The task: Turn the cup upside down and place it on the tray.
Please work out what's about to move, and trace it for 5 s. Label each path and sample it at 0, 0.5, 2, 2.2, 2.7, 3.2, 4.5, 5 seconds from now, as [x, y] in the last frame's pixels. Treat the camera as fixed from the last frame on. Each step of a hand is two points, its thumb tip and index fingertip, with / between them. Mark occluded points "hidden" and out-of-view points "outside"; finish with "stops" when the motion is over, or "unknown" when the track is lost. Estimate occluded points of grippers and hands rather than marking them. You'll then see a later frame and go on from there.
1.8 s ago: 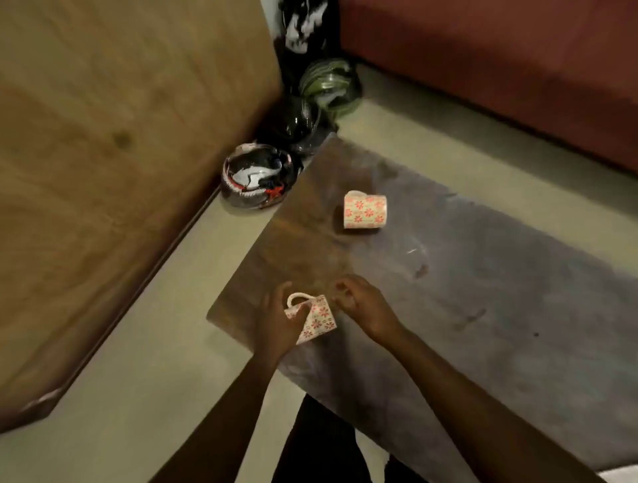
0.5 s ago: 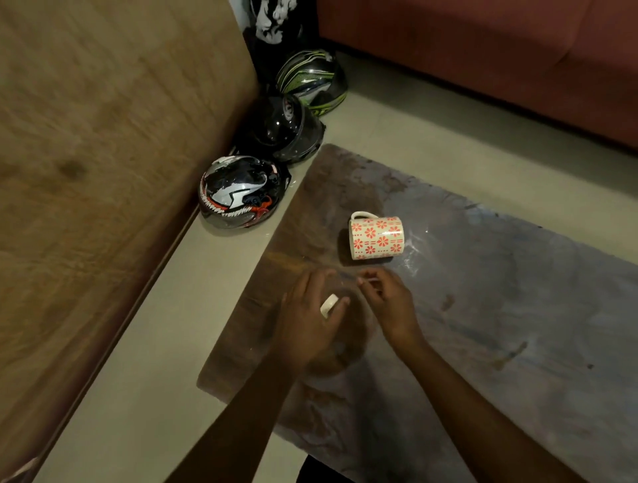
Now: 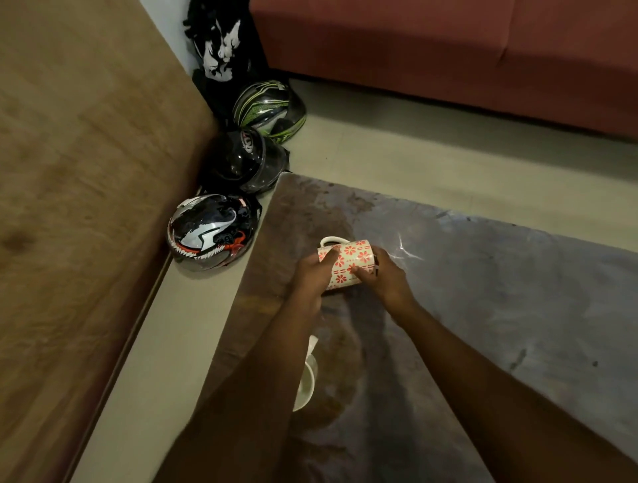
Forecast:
white mug with red flowers: [301, 381] [301, 381] [301, 381] [301, 381] [301, 381] [301, 381] [428, 395] [467, 403]
white mug with red flowers: [347, 264] [313, 293] hidden hidden [311, 295] [311, 295] [465, 311] [476, 324]
oval patterned tray with white underside: hidden hidden outside outside [556, 393] [468, 384] [468, 392] [468, 392]
left hand: [338, 252]/[339, 258] [322, 314]/[320, 311] outside outside [596, 435]/[579, 415] [423, 370]/[410, 342] [451, 427]/[447, 363] [516, 454]/[496, 381]
right hand: [352, 269]/[366, 248] [325, 316]/[332, 297] outside outside [595, 396]/[581, 374] [517, 375]/[522, 367] [463, 340]/[447, 295] [477, 355]/[465, 311]

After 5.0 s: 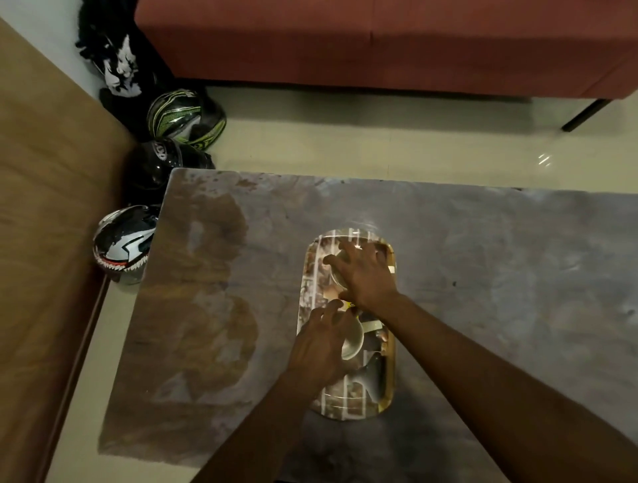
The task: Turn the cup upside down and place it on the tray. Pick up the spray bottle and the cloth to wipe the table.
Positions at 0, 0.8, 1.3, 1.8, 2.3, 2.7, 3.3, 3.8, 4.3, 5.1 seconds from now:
white mug with red flowers: [345, 337] [341, 337] [203, 301] [168, 286] [172, 290] hidden hidden hidden hidden hidden
white mug with red flowers: [350, 269] [356, 270] [219, 242] [181, 227] [189, 234] hidden hidden hidden hidden hidden
oval patterned tray with white underside: [347, 325] [345, 322] [215, 293] [184, 278] [200, 290] hidden hidden hidden hidden hidden
left hand: [369, 363]/[356, 309] [301, 309]/[300, 310] [183, 289]/[185, 294] [146, 273]/[153, 268] [313, 246]/[304, 226] outside outside outside outside outside
right hand: [342, 292]/[327, 257] [392, 318]/[387, 315] [266, 285]/[265, 284] [236, 268]/[237, 267] [364, 249]/[365, 241] outside outside outside outside outside

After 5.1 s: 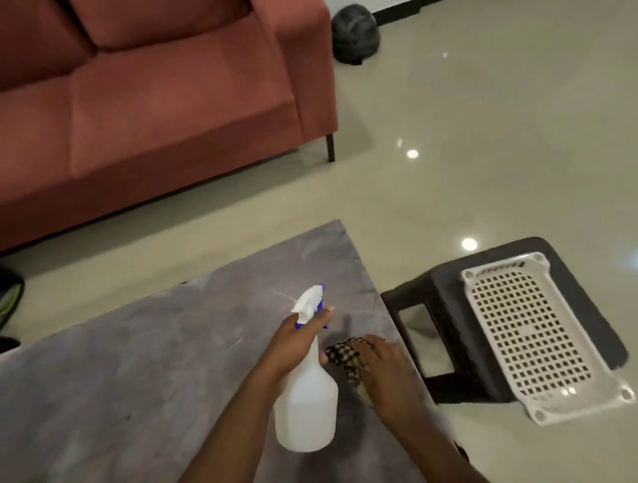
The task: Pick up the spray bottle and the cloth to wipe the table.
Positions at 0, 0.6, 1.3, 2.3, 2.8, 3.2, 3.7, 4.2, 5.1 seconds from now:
white spray bottle with blue nozzle: [307, 383] [268, 356] [251, 342] [268, 423] [303, 427] [315, 415] [298, 414] [312, 428] outside
checkered cloth: [357, 362] [337, 322] [357, 273] [339, 323] [368, 405] [397, 423] [361, 298] [409, 376] outside
left hand: [335, 309]/[331, 312] [284, 287]/[285, 287] [271, 267]/[275, 287] [297, 344]/[298, 325] [348, 365]/[349, 353] [363, 361]/[355, 371] [363, 353]/[362, 354] [376, 371]/[368, 355] [339, 443]/[338, 437]
right hand: [358, 378]/[353, 348] [312, 322]/[325, 304] [334, 279]/[339, 258] [319, 335]/[321, 311] [338, 420]/[337, 392] [382, 430]/[386, 398] [355, 316]/[356, 294] [399, 392]/[400, 363] outside/[384, 468]

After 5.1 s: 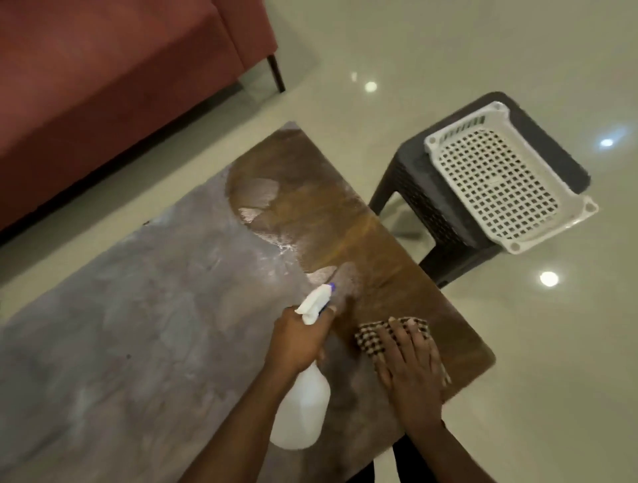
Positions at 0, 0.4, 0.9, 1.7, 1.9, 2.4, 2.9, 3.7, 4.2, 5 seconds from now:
white spray bottle with blue nozzle: [303, 386] [207, 383] [158, 343] [144, 295] [139, 292] [152, 312] [200, 397] outside outside outside
checkered cloth: [399, 346] [338, 341] [262, 300] [207, 222] [222, 184] [244, 191] [264, 277] [335, 328] [368, 353] [288, 417]
left hand: [331, 308]/[331, 307] [231, 304]/[232, 290] [188, 273]/[195, 266] [157, 233]/[160, 246] [154, 226]/[161, 237] [159, 245]/[162, 255] [215, 318]/[219, 330] [282, 396]/[280, 407] [285, 471]/outside outside
right hand: [380, 356]/[382, 328] [322, 354]/[320, 329] [268, 317]/[246, 296] [190, 249]/[184, 230] [211, 197]/[215, 177] [233, 203]/[236, 181] [252, 295]/[249, 271] [334, 348]/[316, 321] [361, 370]/[363, 343] [299, 439]/[276, 409]

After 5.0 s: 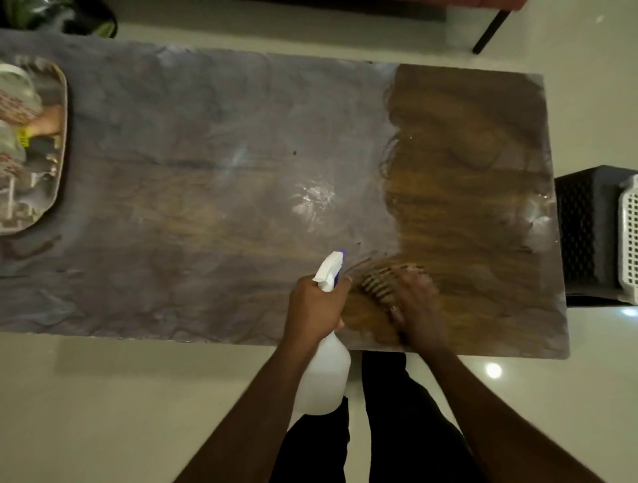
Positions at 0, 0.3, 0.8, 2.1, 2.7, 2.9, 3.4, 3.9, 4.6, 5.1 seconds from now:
white spray bottle with blue nozzle: [323, 354] [337, 305] [350, 219] [327, 123] [297, 156] [281, 189] [290, 272] [274, 336] [268, 391] [254, 372]
checkered cloth: [394, 286] [357, 267] [371, 211] [361, 77] [336, 119] [358, 108] [314, 150] [294, 223] [322, 260] [311, 282]
left hand: [347, 277]/[342, 298] [362, 238]/[355, 252] [375, 166]/[368, 179] [353, 73]/[354, 85] [318, 103]/[319, 114] [297, 133]/[291, 131] [307, 223]/[305, 217] [306, 278]/[297, 285] [298, 319]/[291, 326] [279, 305]/[272, 316]
right hand: [390, 306]/[390, 274] [333, 281]/[334, 253] [348, 239]/[344, 213] [349, 88]/[353, 73] [333, 134]/[324, 114] [342, 115]/[350, 95] [305, 161]/[301, 139] [294, 236]/[280, 213] [316, 275]/[318, 247] [301, 296]/[305, 268]

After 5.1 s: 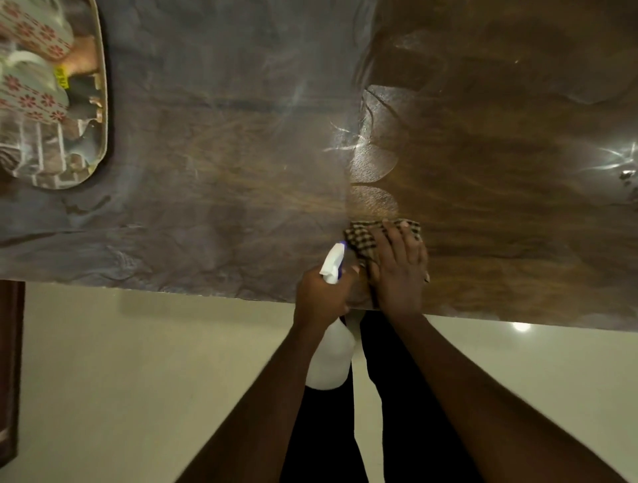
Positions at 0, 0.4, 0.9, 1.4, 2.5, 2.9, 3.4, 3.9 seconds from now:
white spray bottle with blue nozzle: [330, 337] [289, 323] [254, 276] [232, 214] [285, 21] [275, 29] [185, 52] [180, 133]
checkered cloth: [385, 244] [365, 250] [355, 212] [335, 158] outside outside outside outside
left hand: [352, 269]/[345, 280] [306, 258]/[304, 272] [284, 207]/[284, 209] [285, 140]/[274, 147] outside outside outside [222, 55]/[222, 83]
right hand: [373, 259]/[377, 228] [362, 269]/[352, 237] [355, 230]/[346, 198] [326, 174]/[332, 144] outside outside outside [298, 8]/outside

